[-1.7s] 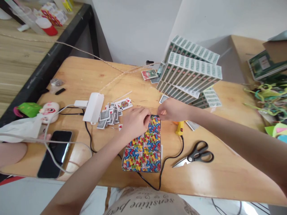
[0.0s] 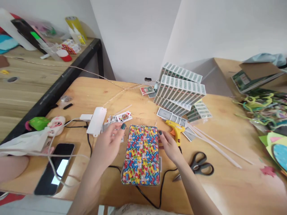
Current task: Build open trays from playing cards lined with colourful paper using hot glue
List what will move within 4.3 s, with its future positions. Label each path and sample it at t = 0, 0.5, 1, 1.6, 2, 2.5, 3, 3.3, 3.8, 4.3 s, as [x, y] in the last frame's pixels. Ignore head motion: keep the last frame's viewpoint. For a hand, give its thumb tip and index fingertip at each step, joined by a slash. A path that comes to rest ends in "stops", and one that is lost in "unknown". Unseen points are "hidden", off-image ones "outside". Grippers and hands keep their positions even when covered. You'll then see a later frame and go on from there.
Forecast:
playing-card tray lined with colourful paper: [142, 155] [154, 122] [149, 127] [143, 152] [143, 152] [142, 153] [143, 153] [143, 154] [145, 156] [146, 156]
yellow hot glue gun: [176, 128] [176, 128] [176, 128] [176, 128] [176, 128] [177, 127] [179, 128] [183, 129] [185, 129] [185, 130]
left hand: [121, 131]/[125, 131] [136, 141]/[138, 123] [136, 145]/[133, 124] [139, 123]/[137, 116] [146, 125]/[148, 125] [148, 122]/[147, 126] [149, 124]/[153, 129] [151, 124]/[159, 130] [158, 127]/[158, 132] [159, 125]/[165, 131]
right hand: [160, 133]/[156, 133] [179, 139]/[183, 115] [165, 142]/[173, 118] [156, 125]/[152, 125] [155, 125]/[151, 125] [173, 130]/[182, 129] [176, 133]/[184, 132] [178, 134]/[190, 137] [181, 135]/[192, 136] [181, 136]/[191, 137]

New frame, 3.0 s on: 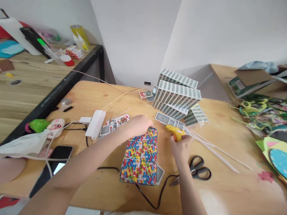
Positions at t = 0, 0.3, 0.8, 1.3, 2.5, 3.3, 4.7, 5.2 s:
yellow hot glue gun: [176, 131] [180, 133] [182, 132] [182, 134] [182, 133] [182, 133] [169, 125] [171, 126]
left hand: [146, 127]/[151, 132] [149, 127]/[156, 133] [155, 130]/[156, 136] [157, 129]/[163, 134] [149, 129]/[150, 134] [144, 129]/[145, 133] [146, 139]/[140, 123] [145, 138]/[141, 124]
right hand: [174, 136]/[181, 135] [176, 138]/[187, 140] [178, 138]/[189, 140] [179, 139]/[189, 141] [179, 138]/[190, 140] [177, 139]/[192, 134] [174, 133]/[176, 116] [177, 134]/[178, 117]

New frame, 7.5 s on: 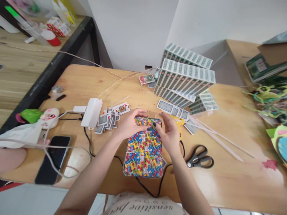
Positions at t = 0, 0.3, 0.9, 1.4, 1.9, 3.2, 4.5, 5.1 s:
left hand: [147, 128]/[146, 113] [147, 128]/[149, 119] [148, 127]/[151, 119] [147, 126]/[151, 121] stops
right hand: [158, 124]/[162, 115] [153, 126]/[156, 120] [152, 125]/[153, 121] stops

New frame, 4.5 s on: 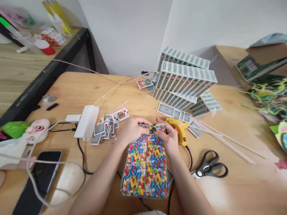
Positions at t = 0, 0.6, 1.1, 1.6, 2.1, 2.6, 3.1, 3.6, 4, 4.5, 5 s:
left hand: [149, 132]/[152, 126] [149, 132]/[151, 126] [149, 132]/[151, 126] [149, 132]/[151, 125] [149, 132]/[152, 126] [149, 132]/[152, 126] [149, 131]/[152, 126] [146, 126]/[154, 126] stops

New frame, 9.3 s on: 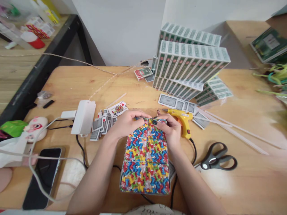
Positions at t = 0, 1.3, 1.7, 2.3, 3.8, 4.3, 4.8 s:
left hand: [143, 121]/[152, 119] [139, 111]/[151, 118] [147, 114]/[151, 117] [151, 125]/[152, 119] stops
right hand: [155, 123]/[157, 120] [155, 123]/[158, 121] [155, 123]/[157, 121] [156, 123]/[158, 121] [156, 123]/[158, 121] [167, 120]/[161, 120] [161, 120]/[160, 123]

